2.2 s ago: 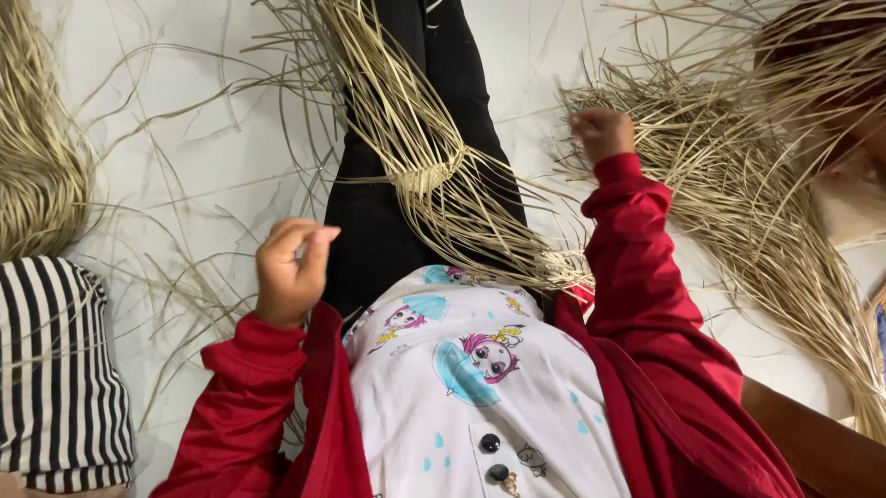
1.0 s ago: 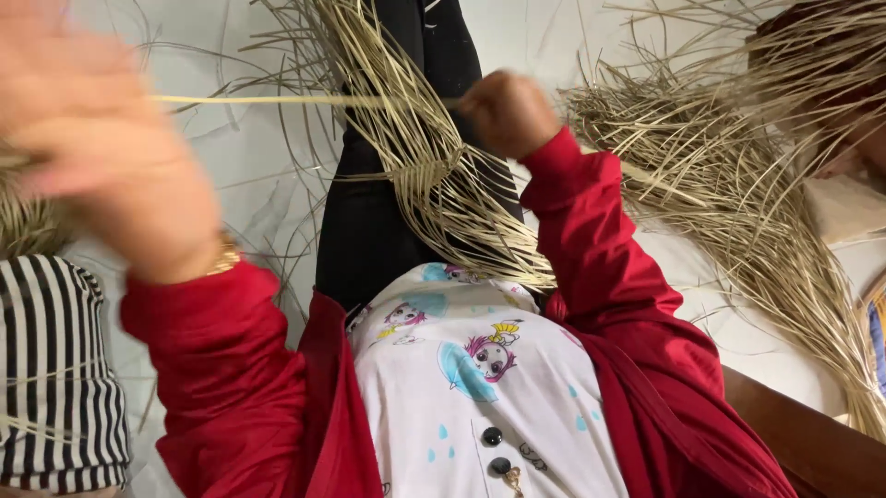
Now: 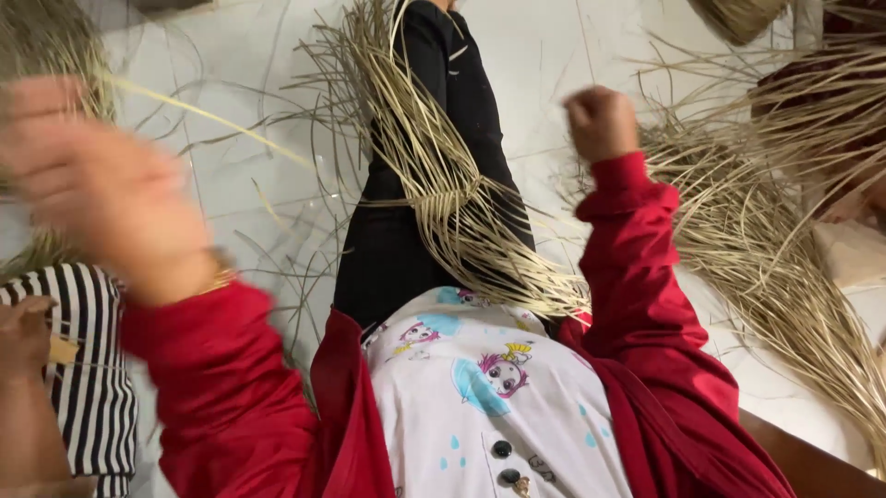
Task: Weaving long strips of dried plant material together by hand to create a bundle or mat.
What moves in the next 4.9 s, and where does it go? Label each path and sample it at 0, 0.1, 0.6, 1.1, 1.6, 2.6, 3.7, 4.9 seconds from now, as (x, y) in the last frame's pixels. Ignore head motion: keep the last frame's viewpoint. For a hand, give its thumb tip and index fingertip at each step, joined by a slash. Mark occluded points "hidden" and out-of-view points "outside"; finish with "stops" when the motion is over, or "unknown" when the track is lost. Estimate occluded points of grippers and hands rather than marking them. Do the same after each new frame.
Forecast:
single dried plant strip: (208, 115) (243, 101) (428, 28) (348, 152) (386, 168) (441, 163) (442, 187) hidden
left hand: (121, 148)/(143, 188) (314, 129)/(335, 144) (440, 162)/(449, 149) (222, 101)/(198, 104) (202, 110)/(207, 96) (209, 104)/(204, 107) (433, 189)/(428, 174) (432, 194)/(429, 190)
right hand: (571, 104)/(565, 105) (497, 122)/(483, 111) (434, 185)/(429, 190) (541, 224)/(536, 221) (579, 228)/(573, 223) (667, 215)/(664, 222) (452, 180)/(452, 183) (435, 186)/(430, 179)

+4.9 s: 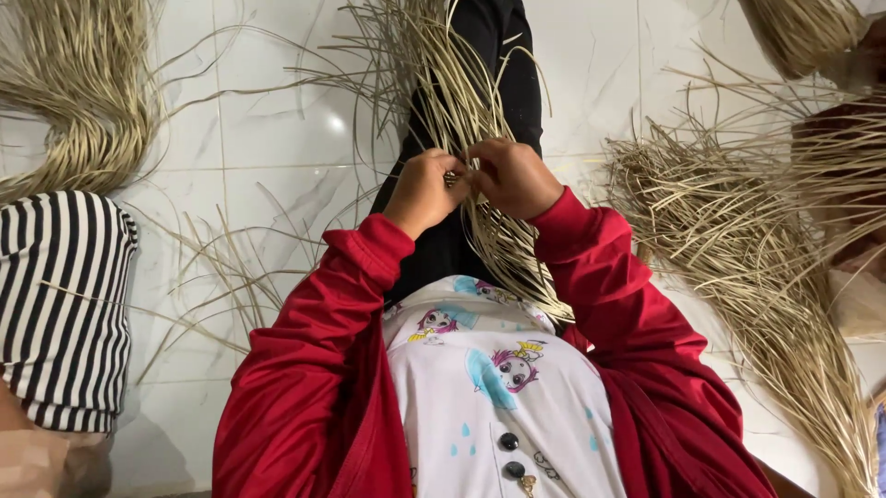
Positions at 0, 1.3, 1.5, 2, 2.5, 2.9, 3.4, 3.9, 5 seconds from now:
left hand: (468, 183)/(464, 178) (461, 191)/(461, 190) (462, 190)/(463, 191) (465, 193)/(463, 195) (468, 192)/(468, 188) (467, 188)/(460, 178) (467, 188)/(467, 189) (465, 194)/(467, 195) (477, 200)/(469, 202)
right hand: (474, 176)/(469, 167) (474, 208)/(470, 212) (467, 215)/(465, 218) (473, 171)/(473, 186) (470, 185)/(473, 181) (477, 187)/(481, 183) (474, 214)/(471, 205) (481, 202)/(476, 218) (488, 190)/(487, 189)

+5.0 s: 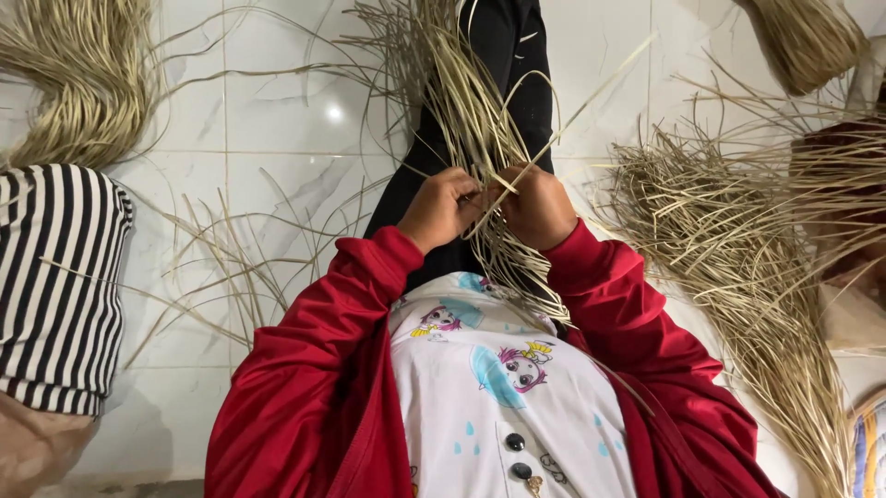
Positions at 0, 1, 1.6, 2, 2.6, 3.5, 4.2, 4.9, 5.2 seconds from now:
partly woven bundle of dried strips: (493, 187) (505, 196) (507, 192) (509, 193) (500, 189) (506, 189) (509, 187) (507, 190) (510, 195)
left hand: (484, 201)/(477, 203) (485, 203)/(479, 200) (487, 192)/(483, 195) (490, 192)/(485, 189) (487, 185)/(482, 192) (495, 188)/(488, 187) (491, 184)/(485, 182) (493, 190)/(492, 186) (497, 193)/(492, 191)
right hand: (495, 191)/(494, 190) (472, 227)/(479, 239) (480, 217)/(490, 222) (489, 213)/(489, 215) (500, 172)/(499, 176) (511, 200)/(509, 200) (497, 200)/(492, 213) (503, 207)/(510, 205) (498, 212)/(498, 214)

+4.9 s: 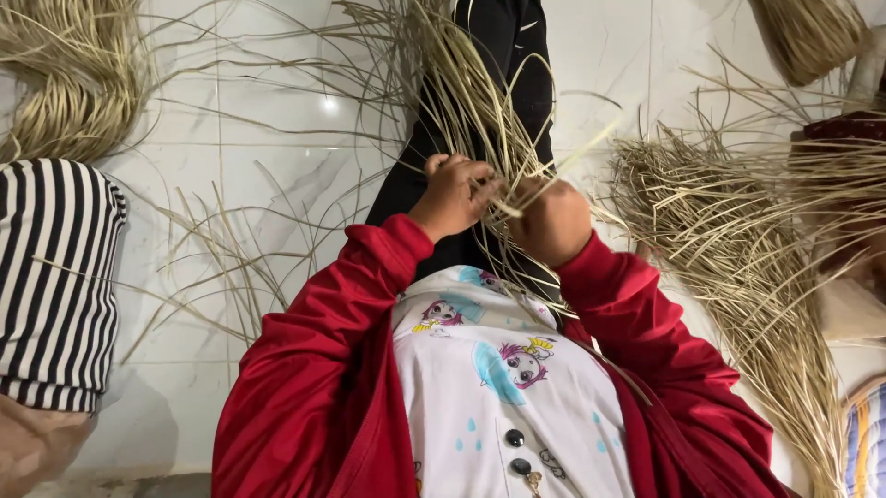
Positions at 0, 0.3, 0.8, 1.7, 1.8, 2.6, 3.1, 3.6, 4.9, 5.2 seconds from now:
left hand: (493, 187)/(491, 183) (496, 190)/(492, 188) (498, 199)/(492, 194) (493, 196)/(492, 191) (497, 195)/(495, 191) (494, 202)/(491, 194) (500, 207)/(493, 178) stops
right hand: (503, 204)/(510, 203) (498, 209)/(498, 211) (501, 184)/(502, 196) (508, 226)/(507, 218) (507, 223)/(504, 221) (507, 194)/(514, 191) (515, 184)/(511, 185) (510, 232)/(505, 220) (510, 202)/(516, 201) (517, 233)/(513, 223)

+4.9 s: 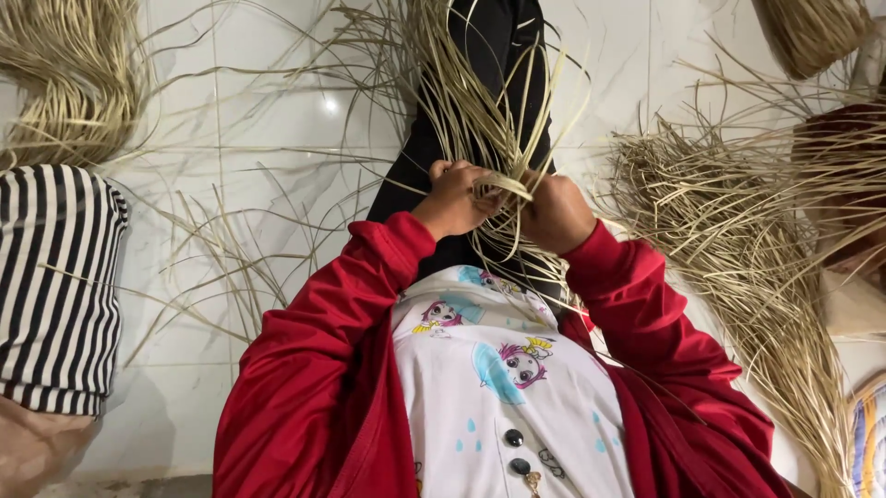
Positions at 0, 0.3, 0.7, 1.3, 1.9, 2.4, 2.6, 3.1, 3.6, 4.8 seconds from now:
left hand: (494, 199)/(493, 193) (493, 206)/(496, 193) (498, 203)/(497, 194) (492, 172)/(465, 163) (501, 187)/(472, 174) (509, 184)/(501, 194) (513, 195)/(501, 197) (499, 189)/(493, 184) (499, 188)/(494, 185) (503, 192)/(500, 182)
right hand: (509, 197)/(514, 196) (515, 228)/(512, 218) (510, 210)/(507, 216) (516, 189)/(525, 187) (512, 211)/(516, 203) (524, 206)/(536, 198) (530, 198)/(536, 196) (522, 201)/(537, 193) (510, 212)/(526, 221) (516, 227)/(522, 227)

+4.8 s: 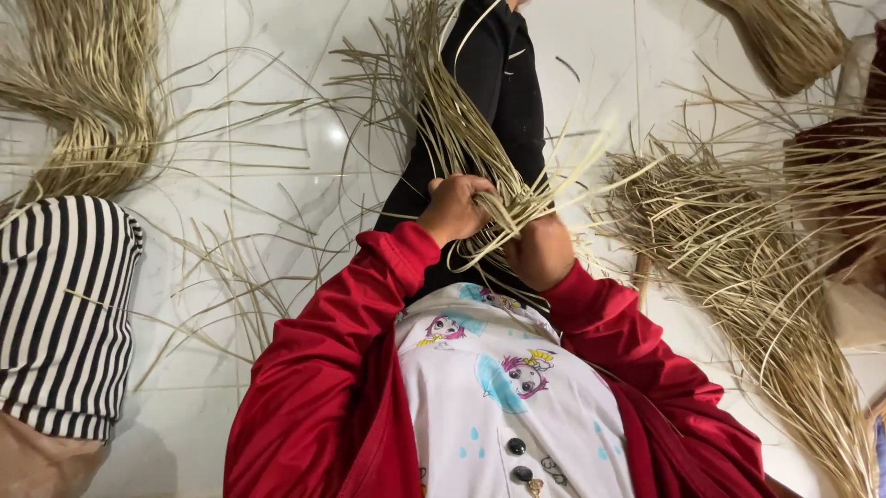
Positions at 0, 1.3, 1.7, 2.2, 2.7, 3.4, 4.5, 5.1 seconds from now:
partly woven bundle of dried strips: (512, 205) (498, 203) (491, 194) (483, 202) (491, 201) (492, 205) (501, 216) (501, 216)
single dried plant strip: hidden hidden hidden hidden hidden hidden (519, 189) (528, 205)
left hand: (499, 209)/(496, 200) (487, 195)/(488, 189) (487, 183)/(490, 176) (411, 105)/(411, 109) (472, 212)/(468, 213) (466, 201)/(467, 189) (511, 190)/(522, 177) (510, 200)/(488, 239)
right hand: (513, 243)/(519, 242) (488, 282)/(487, 282) (556, 338)/(558, 342) (569, 360)/(571, 363) (680, 263)/(702, 289) (633, 218)/(626, 217) (527, 186)/(525, 185) (512, 191)/(508, 189)

